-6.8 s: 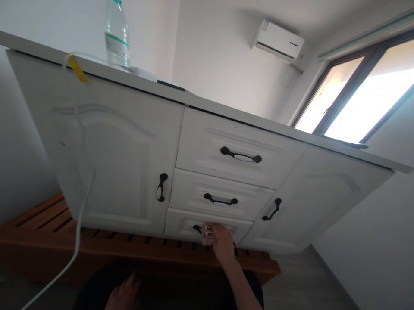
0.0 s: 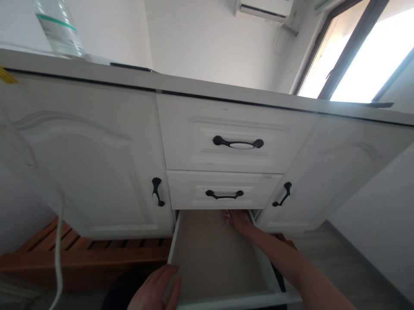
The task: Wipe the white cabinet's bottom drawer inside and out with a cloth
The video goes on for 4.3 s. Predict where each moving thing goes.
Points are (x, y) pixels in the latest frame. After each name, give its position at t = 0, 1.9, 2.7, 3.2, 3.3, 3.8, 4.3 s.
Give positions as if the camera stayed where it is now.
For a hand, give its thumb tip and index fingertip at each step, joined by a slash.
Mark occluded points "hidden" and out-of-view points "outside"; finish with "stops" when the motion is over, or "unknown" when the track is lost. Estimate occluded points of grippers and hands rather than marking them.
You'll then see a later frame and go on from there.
pink cloth: (228, 216) (171, 296) (294, 272) (288, 238) (265, 228) (187, 223) (199, 222)
white drawer with black handle: (221, 267) (221, 267) (220, 260) (218, 232) (218, 230) (218, 225) (218, 225)
left hand: (179, 280)/(180, 269) (142, 303)/(131, 279) (156, 265)/(147, 251) (169, 243)/(151, 232) (159, 260)/(145, 248) (127, 289)/(120, 283) (127, 288)/(118, 282)
right hand: (223, 214)/(225, 214) outside/(166, 305) (291, 278)/(289, 257) (275, 239)/(288, 224) (261, 235)/(273, 220) (187, 231)/(179, 219) (204, 227)/(189, 222)

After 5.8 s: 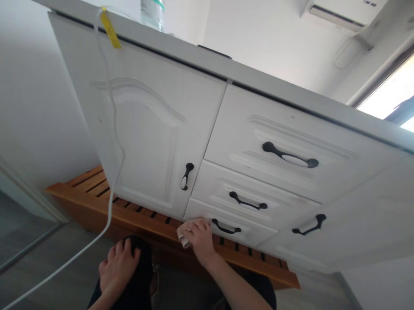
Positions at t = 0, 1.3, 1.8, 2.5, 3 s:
pink cloth: (189, 232) (246, 236) (188, 227) (256, 239) (234, 242)
right hand: (185, 235)/(183, 231) (245, 244)/(247, 232) (190, 223)/(189, 222) (264, 239)/(259, 234) (243, 244)/(241, 239)

